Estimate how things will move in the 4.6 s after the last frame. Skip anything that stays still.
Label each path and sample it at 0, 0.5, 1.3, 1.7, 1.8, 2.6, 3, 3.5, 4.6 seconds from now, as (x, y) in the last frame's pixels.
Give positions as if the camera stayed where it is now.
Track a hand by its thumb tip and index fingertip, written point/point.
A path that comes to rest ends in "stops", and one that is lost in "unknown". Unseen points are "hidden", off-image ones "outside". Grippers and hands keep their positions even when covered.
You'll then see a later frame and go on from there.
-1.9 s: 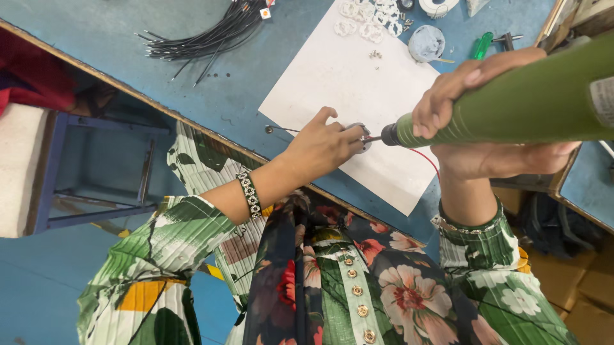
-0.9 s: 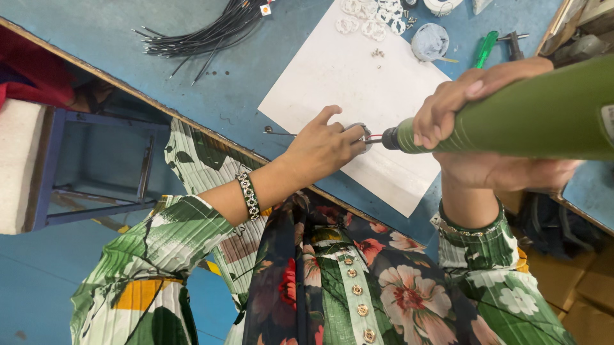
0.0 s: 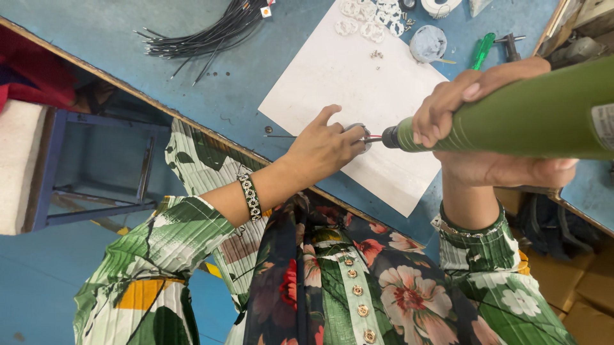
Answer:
green electric screwdriver: (518, 115) (518, 111) (518, 111) (520, 115) (521, 112) (555, 144) (558, 147) (546, 119) (522, 99)
round grey LED housing with red and black wires: (359, 137) (359, 137) (359, 137) (360, 137) (359, 137) (358, 137) (353, 138) (351, 137) (337, 147)
left hand: (353, 147)/(360, 145) (353, 146)/(358, 146) (354, 146)/(360, 144) (353, 145)/(359, 145) (352, 145)/(359, 145) (348, 143)/(360, 142) (347, 130)/(359, 111) (354, 159)/(351, 112) (319, 175)/(312, 144)
right hand: (576, 160)/(478, 100) (587, 155)/(487, 89) (598, 163)/(492, 95) (594, 163)/(488, 97) (595, 163)/(486, 98) outside/(605, 98) (593, 159)/(607, 95) (534, 124)/(585, 66) (326, 164)/(352, 127)

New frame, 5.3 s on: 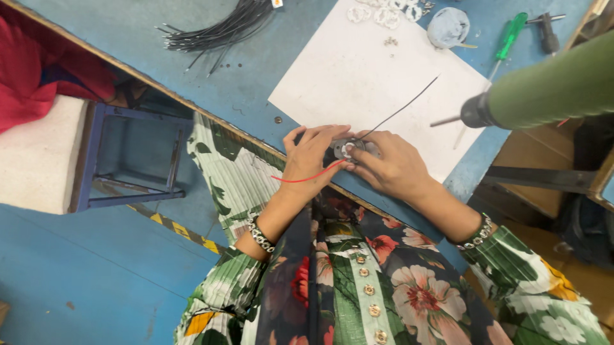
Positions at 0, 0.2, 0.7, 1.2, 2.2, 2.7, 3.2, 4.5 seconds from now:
green electric screwdriver: (552, 88) (552, 88) (552, 88) (552, 88) (552, 88) (552, 88) (552, 88) (581, 56)
small metal screw: hidden hidden hidden hidden hidden (416, 111) (373, 94) (408, 122)
left hand: (350, 166)/(345, 127) (350, 167)/(345, 128) (352, 169)/(344, 131) (342, 156)/(346, 153) stops
right hand: (350, 169)/(351, 151) (350, 168)/(350, 152) (361, 168)/(370, 142) (391, 142)/(403, 127) (394, 56)/(396, 52) (427, 112)/(425, 99) (385, 105)/(379, 94) (419, 126)/(416, 114)

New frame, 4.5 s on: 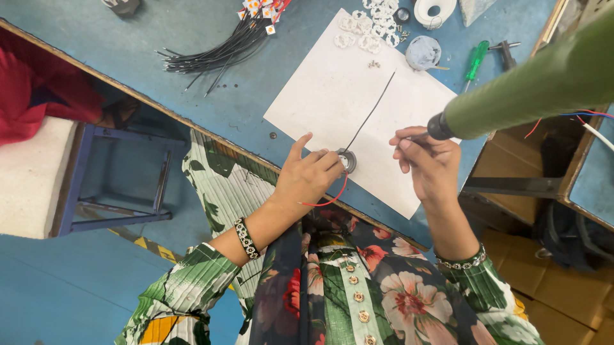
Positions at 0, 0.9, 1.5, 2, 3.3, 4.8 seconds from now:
green electric screwdriver: (537, 84) (536, 98) (517, 101) (521, 86) (505, 128) (483, 148)
small metal screw: (394, 141) (399, 149) (385, 152) (386, 144) hidden hidden
left hand: (333, 170)/(337, 166) (337, 170)/(337, 164) (337, 169)/(337, 164) (337, 171)/(338, 165) (349, 173)/(350, 149) (336, 173)/(348, 164)
right hand: (404, 145)/(401, 134) (406, 148)/(406, 144) (387, 154)/(387, 148) (388, 150)/(388, 143) outside/(565, 101) (566, 210)/(499, 121)

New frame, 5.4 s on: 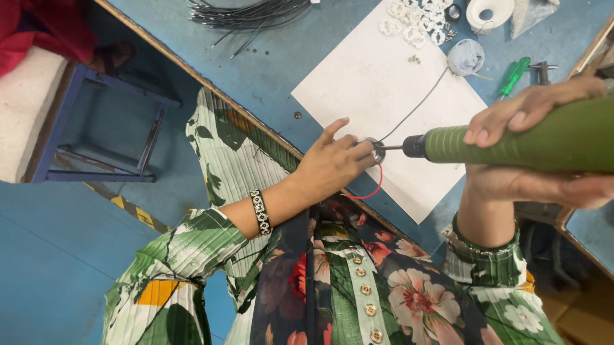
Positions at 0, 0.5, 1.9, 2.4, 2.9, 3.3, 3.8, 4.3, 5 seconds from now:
green electric screwdriver: (528, 140) (520, 135) (543, 197) (537, 199) (527, 205) (526, 213) (567, 222) (554, 223) (555, 207)
round grey LED housing with red and black wires: (373, 150) (372, 152) (383, 157) (383, 158) (390, 161) (393, 163) (377, 143) (376, 142) (378, 160)
left hand: (359, 160)/(371, 158) (361, 161)/(371, 158) (376, 178)/(389, 141) (377, 178)/(388, 140) (383, 183)/(393, 146) (387, 185)/(398, 148) (349, 134)/(375, 109) (377, 166)/(373, 116) (367, 183)/(374, 137)
right hand: (605, 207)/(545, 111) outside/(564, 83) outside/(567, 188) outside/(564, 192) outside/(564, 222) outside/(550, 231) (608, 241)/(602, 224) (594, 213)/(592, 224) outside/(585, 224)

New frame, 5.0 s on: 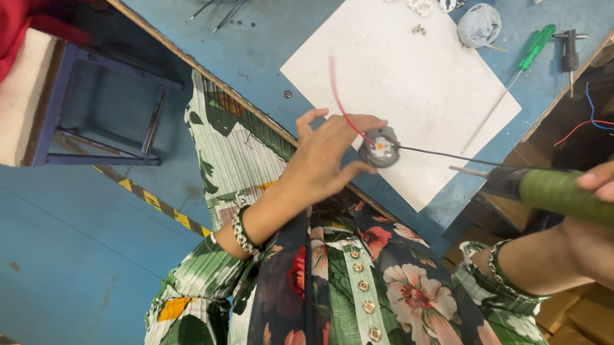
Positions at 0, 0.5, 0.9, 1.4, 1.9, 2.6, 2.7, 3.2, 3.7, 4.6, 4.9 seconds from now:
green electric screwdriver: (566, 195) (549, 167) (529, 133) (510, 115) (518, 120) (515, 136) (514, 141) (563, 127) (571, 118) (530, 131) (530, 132)
round grey LED housing with red and black wires: (381, 148) (363, 130) (368, 128) (367, 128) (369, 127) (369, 129) (370, 128) (368, 127) (378, 128) (370, 129) (369, 129)
left hand: (369, 172)/(377, 123) (366, 159)/(363, 111) (368, 150)/(369, 109) (367, 150)/(367, 110) (367, 149)/(367, 110) (368, 150)/(370, 112) (368, 150)/(370, 112) (367, 149)/(368, 110) (367, 136)/(365, 108) (367, 151)/(378, 112) (366, 151)/(377, 112)

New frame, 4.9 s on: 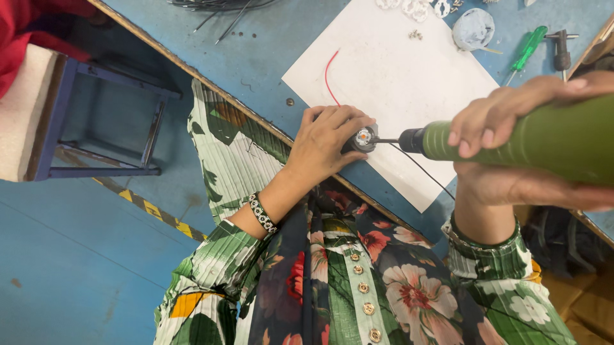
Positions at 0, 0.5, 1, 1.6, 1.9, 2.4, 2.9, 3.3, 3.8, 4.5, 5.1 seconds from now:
green electric screwdriver: (523, 138) (522, 146) (526, 146) (556, 113) (556, 133) (535, 129) (537, 136) (562, 113) (564, 86) (568, 98) (577, 99)
small metal screw: hidden hidden hidden hidden hidden hidden hidden (417, 117) (407, 87) (417, 95) (422, 95)
left hand: (363, 159)/(372, 120) (363, 160)/(372, 120) (362, 158)/(371, 119) (361, 140)/(363, 135) (361, 134)/(358, 133) (360, 157)/(370, 126) (360, 155)/(370, 128) (367, 151)/(370, 125) (360, 164)/(376, 121) (379, 145)/(386, 105) (367, 168)/(380, 126)
right hand: outside/(570, 83) outside/(576, 89) outside/(571, 104) outside/(585, 80) outside/(587, 102) outside/(555, 70) outside/(587, 100) outside/(600, 94) outside/(611, 35) outside/(594, 75) outside

